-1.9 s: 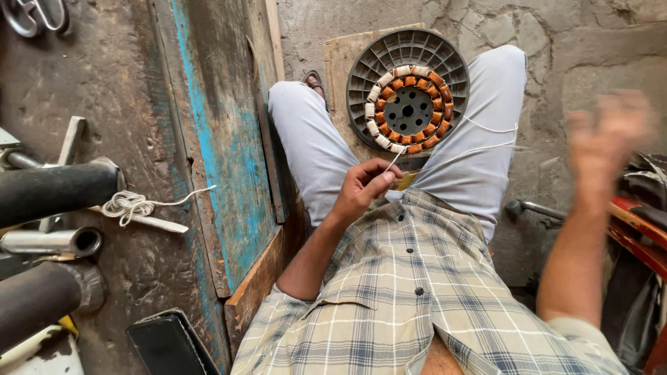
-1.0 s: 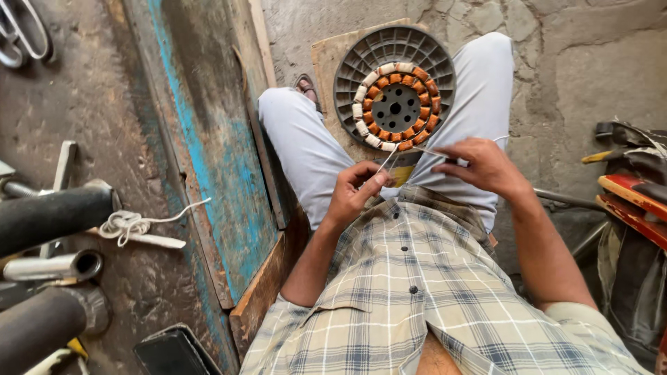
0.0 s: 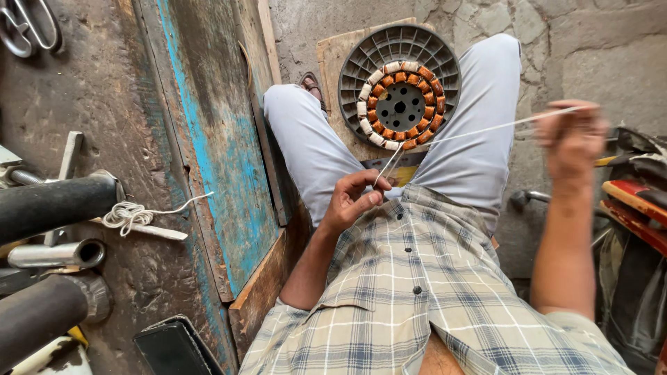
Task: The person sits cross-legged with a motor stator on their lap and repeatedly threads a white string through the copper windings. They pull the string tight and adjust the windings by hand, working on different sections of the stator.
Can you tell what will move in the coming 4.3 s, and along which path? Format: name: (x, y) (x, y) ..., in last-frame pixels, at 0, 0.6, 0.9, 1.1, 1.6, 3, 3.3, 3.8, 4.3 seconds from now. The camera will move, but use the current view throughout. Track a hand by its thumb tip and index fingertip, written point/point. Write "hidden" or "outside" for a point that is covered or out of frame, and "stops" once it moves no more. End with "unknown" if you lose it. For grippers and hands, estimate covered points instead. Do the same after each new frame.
white lacing string: (459, 136) (387, 155) (439, 141) (419, 153) (394, 161) (366, 94) (369, 90) (391, 101) (455, 120)
copper-wound motor stator: (400, 106) (400, 106) (400, 106) (400, 106) (400, 106) (391, 103) (394, 100) (394, 86) (394, 86)
left hand: (377, 197)/(388, 186) (377, 169)/(389, 162) (374, 157)/(378, 142) (391, 153)/(388, 127) (398, 152)/(394, 129) (404, 142)/(398, 132) (405, 137)/(403, 126) (397, 134)/(396, 121) (397, 141)/(393, 129)
right hand: (562, 107)/(533, 113) (407, 173)/(409, 161) (401, 170)/(397, 161) (414, 177)/(416, 172) (380, 189)/(379, 187) (373, 86)/(370, 80) (376, 86)/(369, 75) (431, 159)/(435, 128) (494, 124)/(520, 87)

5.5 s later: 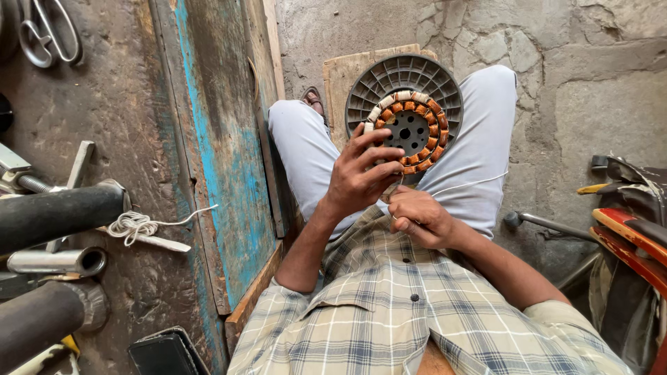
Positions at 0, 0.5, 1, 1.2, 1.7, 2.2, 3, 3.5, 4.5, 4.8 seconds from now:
white lacing string: (432, 194) (440, 177) (438, 174) (435, 180) (429, 188) (398, 210) (399, 200) (404, 213) (405, 161) (386, 177)
copper-wound motor stator: (405, 132) (413, 118) (407, 136) (401, 131) (399, 135) (395, 131) stops
left hand: (399, 175)/(399, 168) (405, 166)/(399, 143) (402, 179)/(365, 129) (398, 177)/(359, 129) (394, 180)/(352, 138) (401, 209)/(389, 199) (369, 210)/(378, 216) (390, 227)/(396, 221) (353, 179)/(332, 153) (329, 180)/(341, 181)
right hand: (396, 226)/(400, 230) (405, 206)/(407, 213) (402, 218)/(406, 223) (400, 219)/(403, 223) (397, 224)/(397, 224) (404, 250)/(412, 245) (472, 197)/(470, 189) (422, 225)/(424, 215) (441, 195)/(446, 185) (438, 189)/(443, 178)

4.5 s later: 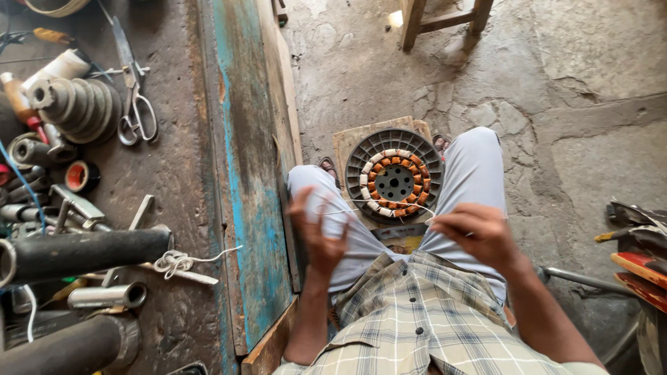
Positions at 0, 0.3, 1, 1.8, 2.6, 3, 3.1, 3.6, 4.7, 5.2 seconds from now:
white lacing string: (401, 203) (386, 219) (362, 201) (391, 223) (334, 218) (336, 211) (334, 210) (325, 205) (333, 205) (335, 212)
left hand: (357, 219)/(339, 198) (338, 222)/(348, 222) (283, 205)/(288, 203) (359, 235)/(369, 234) (397, 247)/(393, 229) (396, 238)/(395, 228) (390, 232)/(389, 224) (383, 218)/(382, 214) (373, 217)/(370, 212) (387, 226)/(383, 217)
right hand: (435, 230)/(438, 221) (430, 224)/(433, 214) (436, 205)/(440, 198) (435, 218)/(435, 210) (419, 251)/(410, 240) (418, 230)/(418, 220) (415, 230)/(415, 220) (410, 230)/(418, 222) (434, 208)/(444, 208) (415, 199)/(419, 192)

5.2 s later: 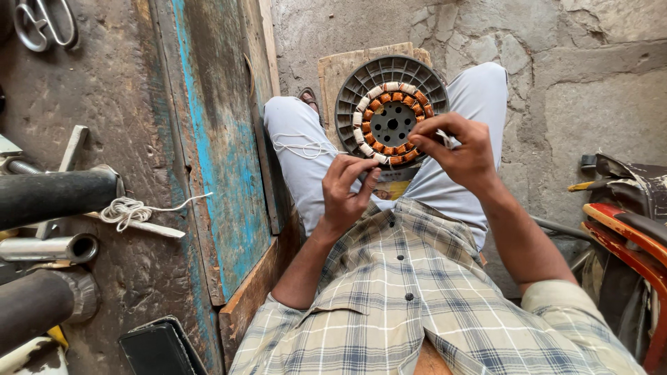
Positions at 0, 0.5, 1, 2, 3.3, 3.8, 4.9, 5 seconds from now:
white lacing string: (321, 152) (401, 128) (371, 165) (376, 157) (401, 163) (436, 144) (431, 139) (429, 140)
left hand: (379, 170)/(375, 161) (387, 174)/(388, 164) (380, 193)/(379, 179) (361, 183)/(372, 187) (365, 185)/(372, 183) (366, 183)/(372, 182) (374, 159)/(378, 153) (373, 159)/(377, 152)
right hand: (413, 141)/(419, 134) (391, 139)/(396, 123) (364, 222)/(359, 207) (454, 166)/(460, 144) (428, 168)/(422, 152) (492, 129)/(518, 94) (390, 181)/(391, 162) (387, 174)/(389, 155)

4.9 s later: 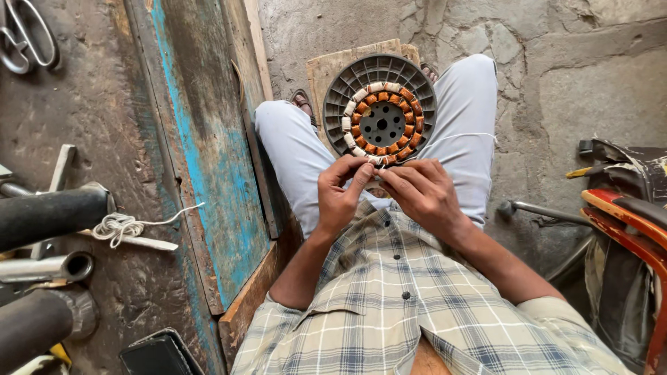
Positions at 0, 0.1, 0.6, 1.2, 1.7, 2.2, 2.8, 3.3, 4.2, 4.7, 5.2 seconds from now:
white lacing string: (422, 149) (421, 150) (377, 159) (389, 172) (389, 175) (385, 176) (364, 138) (367, 138) (397, 166) (418, 170) (390, 202)
left hand: (370, 169)/(375, 163) (370, 169)/(373, 162) (366, 169)/(371, 163) (376, 171)/(371, 161) (381, 170)/(378, 160) (379, 168)/(376, 160) (374, 165)/(371, 165) (382, 171)/(383, 171) (387, 168)/(379, 157) (384, 169)/(379, 161) (378, 168)/(371, 164)
right hand: (387, 189)/(386, 172) (384, 182)/(384, 166) (388, 171)/(382, 160) (396, 183)/(400, 178) (393, 192)/(397, 189) (387, 186)/(389, 184) (371, 137)/(373, 132) (374, 138)/(379, 133) (431, 179)/(426, 172) (429, 175)/(441, 141) (396, 216)/(394, 212)

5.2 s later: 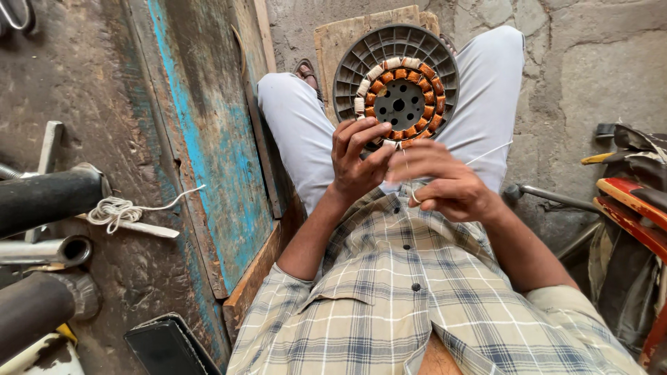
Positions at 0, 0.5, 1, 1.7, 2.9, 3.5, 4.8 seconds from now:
white lacing string: (413, 192) (448, 177) (432, 181) (439, 192) (404, 182) (402, 171) (382, 143)
left hand: (397, 150)/(390, 146) (399, 149)/(401, 144) (396, 156)/(398, 146) (414, 196)/(414, 180) (402, 192)/(398, 168) (393, 176)/(390, 166) (270, 139)/(282, 144)
right hand: (421, 209)/(416, 202) (433, 197)/(425, 206) (387, 231)/(396, 221) (486, 199)/(490, 192) (414, 189)/(418, 177) (414, 174)/(422, 166) (469, 149)/(473, 141)

